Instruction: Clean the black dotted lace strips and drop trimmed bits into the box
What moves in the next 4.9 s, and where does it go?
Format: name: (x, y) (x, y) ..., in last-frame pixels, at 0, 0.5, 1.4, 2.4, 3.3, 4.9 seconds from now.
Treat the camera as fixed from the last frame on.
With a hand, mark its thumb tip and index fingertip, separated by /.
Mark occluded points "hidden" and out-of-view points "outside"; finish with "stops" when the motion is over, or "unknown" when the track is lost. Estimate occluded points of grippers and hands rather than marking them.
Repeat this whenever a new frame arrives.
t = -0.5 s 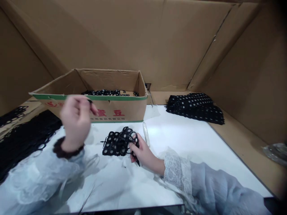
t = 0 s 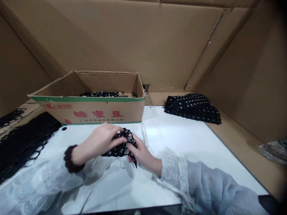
left hand: (124, 136)/(122, 131) (125, 138)/(123, 137) (126, 136)/(127, 134) (90, 85)/(93, 81) (120, 131)/(123, 134) (120, 131)/(124, 132)

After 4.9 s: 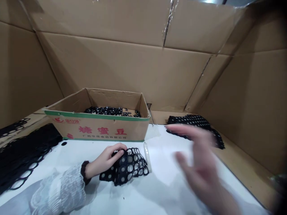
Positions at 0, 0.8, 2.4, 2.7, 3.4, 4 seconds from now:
black dotted lace strip: (126, 165) (126, 163) (119, 162) (120, 162) (127, 167) (119, 164)

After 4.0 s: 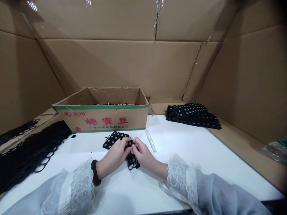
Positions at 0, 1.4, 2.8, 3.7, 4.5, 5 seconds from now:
black dotted lace strip: (125, 146) (126, 147) (125, 147) (125, 152) (125, 150) (128, 150)
left hand: (130, 147)/(132, 142) (128, 147)/(129, 151) (120, 140)/(119, 146) (125, 143)/(127, 142) (131, 148)/(132, 151) (123, 140)/(125, 139)
right hand: (132, 145)/(133, 148) (132, 147)/(136, 146) (130, 149)/(135, 142) (130, 148)/(131, 150) (130, 145)/(133, 148) (132, 144)/(133, 145)

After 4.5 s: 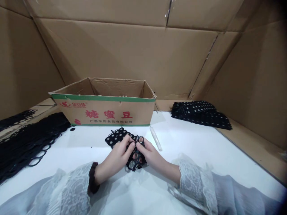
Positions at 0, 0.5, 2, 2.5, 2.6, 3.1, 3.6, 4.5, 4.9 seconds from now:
black dotted lace strip: (128, 147) (131, 148) (132, 147) (133, 147) (127, 147) (127, 149) (131, 149) (129, 152) (131, 152)
left hand: (136, 145)/(136, 148) (126, 136)/(129, 135) (130, 145)/(132, 148) (123, 137)/(126, 141) (106, 120)/(110, 122) (116, 87)/(115, 86) (136, 143)/(138, 146) (130, 133)/(129, 139) (130, 141)/(133, 142)
right hand: (135, 141)/(136, 145) (137, 141)/(137, 142) (136, 142)/(140, 142) (133, 147)/(138, 145) (134, 148)/(139, 145) (136, 145)/(138, 143) (136, 145)/(137, 145) (136, 150)/(137, 150) (135, 145)/(136, 148)

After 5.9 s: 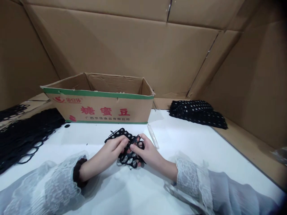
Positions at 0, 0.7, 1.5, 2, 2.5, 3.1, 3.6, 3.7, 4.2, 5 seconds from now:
left hand: (129, 142)/(128, 149) (124, 141)/(125, 146) (127, 146)/(127, 148) (92, 74)/(89, 73) (103, 79)/(102, 85) (119, 118)/(124, 118) (125, 126)/(124, 131) (119, 119)/(119, 125) (128, 129)/(127, 136) (130, 129)/(126, 134)
right hand: (130, 144)/(137, 143) (134, 140)/(138, 139) (134, 140)/(136, 137) (131, 146)/(131, 144) (131, 147)/(130, 145) (133, 150)/(130, 143) (133, 149)/(130, 145) (133, 149)/(131, 146) (132, 152)/(128, 149) (134, 144)/(131, 141)

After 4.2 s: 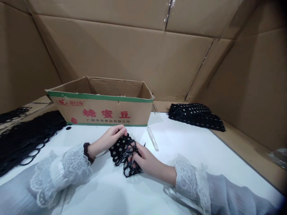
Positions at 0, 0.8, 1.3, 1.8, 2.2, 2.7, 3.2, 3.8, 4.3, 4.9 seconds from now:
black dotted lace strip: (125, 153) (129, 150) (135, 146) (135, 149) (136, 149) (135, 150) (138, 151) (136, 151) (136, 151) (136, 154)
left hand: (129, 132)/(128, 138) (130, 132)/(127, 137) (113, 115)/(111, 119) (114, 88)/(112, 89) (132, 136)/(127, 145) (114, 120)/(115, 122) (133, 147)/(135, 148) (125, 136)/(128, 135) (125, 137)/(127, 143) (131, 146)/(133, 148)
right hand: (133, 155)/(129, 152) (134, 146)/(132, 143) (143, 140)/(142, 139) (134, 142)/(136, 146) (136, 144)/(137, 147) (134, 142)/(137, 148) (134, 142)/(135, 147) (134, 143)/(135, 148) (133, 149)/(133, 149) (133, 152)/(133, 150)

